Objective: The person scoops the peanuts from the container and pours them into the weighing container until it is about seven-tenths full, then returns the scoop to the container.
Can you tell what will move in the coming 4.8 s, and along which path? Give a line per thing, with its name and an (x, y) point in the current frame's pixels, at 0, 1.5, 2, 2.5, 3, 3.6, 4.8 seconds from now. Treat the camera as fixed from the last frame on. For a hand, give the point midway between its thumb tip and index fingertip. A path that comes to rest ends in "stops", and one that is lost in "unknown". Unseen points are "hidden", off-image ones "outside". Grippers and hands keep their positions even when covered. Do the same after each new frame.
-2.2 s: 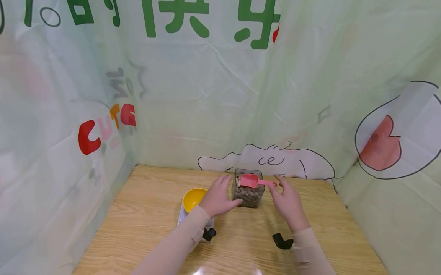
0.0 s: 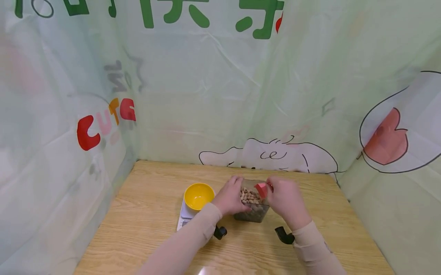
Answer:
pink plastic scoop: (263, 189) (257, 202) stops
right hand: (278, 186) (279, 196) (283, 197) (278, 197) (282, 196) (278, 197) (281, 198)

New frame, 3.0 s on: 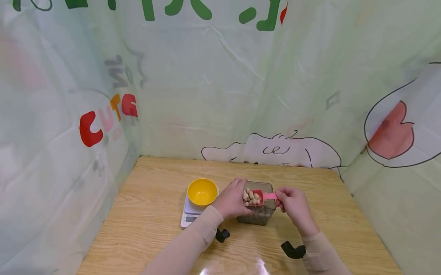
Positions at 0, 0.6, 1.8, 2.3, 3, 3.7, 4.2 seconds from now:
right hand: (285, 192) (282, 193) (285, 194) (287, 195) (288, 196) (294, 197) (290, 190)

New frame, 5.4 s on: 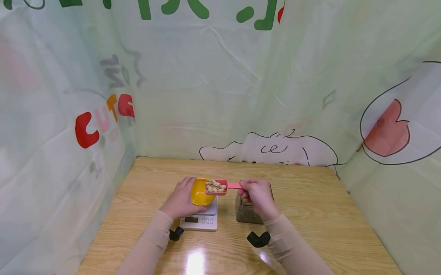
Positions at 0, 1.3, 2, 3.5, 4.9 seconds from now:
pink plastic scoop: (222, 186) (219, 185) (220, 181) (257, 180) (267, 193)
left hand: (213, 192) (211, 192) (211, 192) (238, 187) (257, 191)
right hand: (250, 183) (242, 180) (241, 177) (287, 180) (285, 190)

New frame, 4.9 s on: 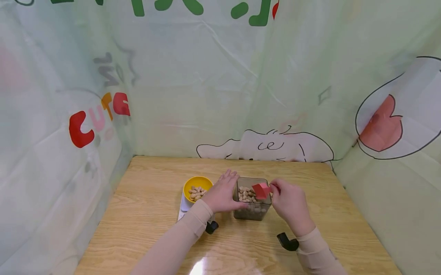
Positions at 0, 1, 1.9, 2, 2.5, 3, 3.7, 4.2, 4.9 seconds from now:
pink plastic scoop: (263, 190) (260, 193) (254, 192) (254, 192) (256, 193) (255, 192) (252, 192) stops
right hand: (281, 186) (281, 182) (276, 183) (276, 183) (273, 187) (274, 183) (272, 185) (272, 184) (269, 186)

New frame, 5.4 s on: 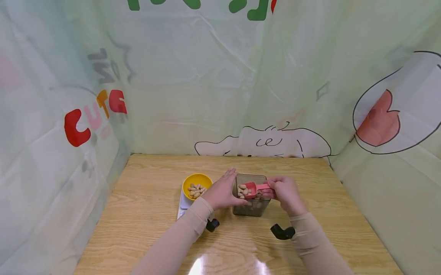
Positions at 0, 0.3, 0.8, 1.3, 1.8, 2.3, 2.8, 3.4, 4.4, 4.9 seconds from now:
pink plastic scoop: (254, 189) (251, 190) (253, 191) (255, 188) (256, 186) (260, 184) (253, 182) (234, 178) (216, 178) (213, 175)
right hand: (275, 181) (270, 182) (274, 183) (282, 182) (285, 182) (289, 182) (280, 178) (262, 172) (238, 171) (233, 170)

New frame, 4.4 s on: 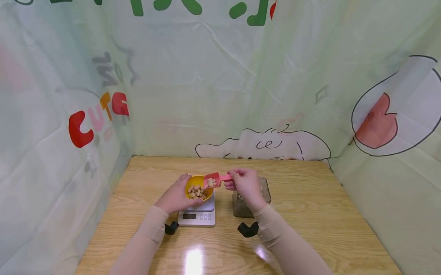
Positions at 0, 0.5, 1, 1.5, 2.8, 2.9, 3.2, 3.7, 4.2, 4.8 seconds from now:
pink plastic scoop: (216, 180) (214, 176) (217, 181) (233, 177) (261, 188) (261, 188) (260, 190) (261, 190) (258, 192) (257, 191)
left hand: (207, 187) (208, 186) (215, 184) (224, 185) (254, 187) stops
right hand: (239, 172) (233, 171) (243, 174) (260, 172) (280, 182) (279, 181) (277, 183) (281, 181) (277, 184) (276, 182)

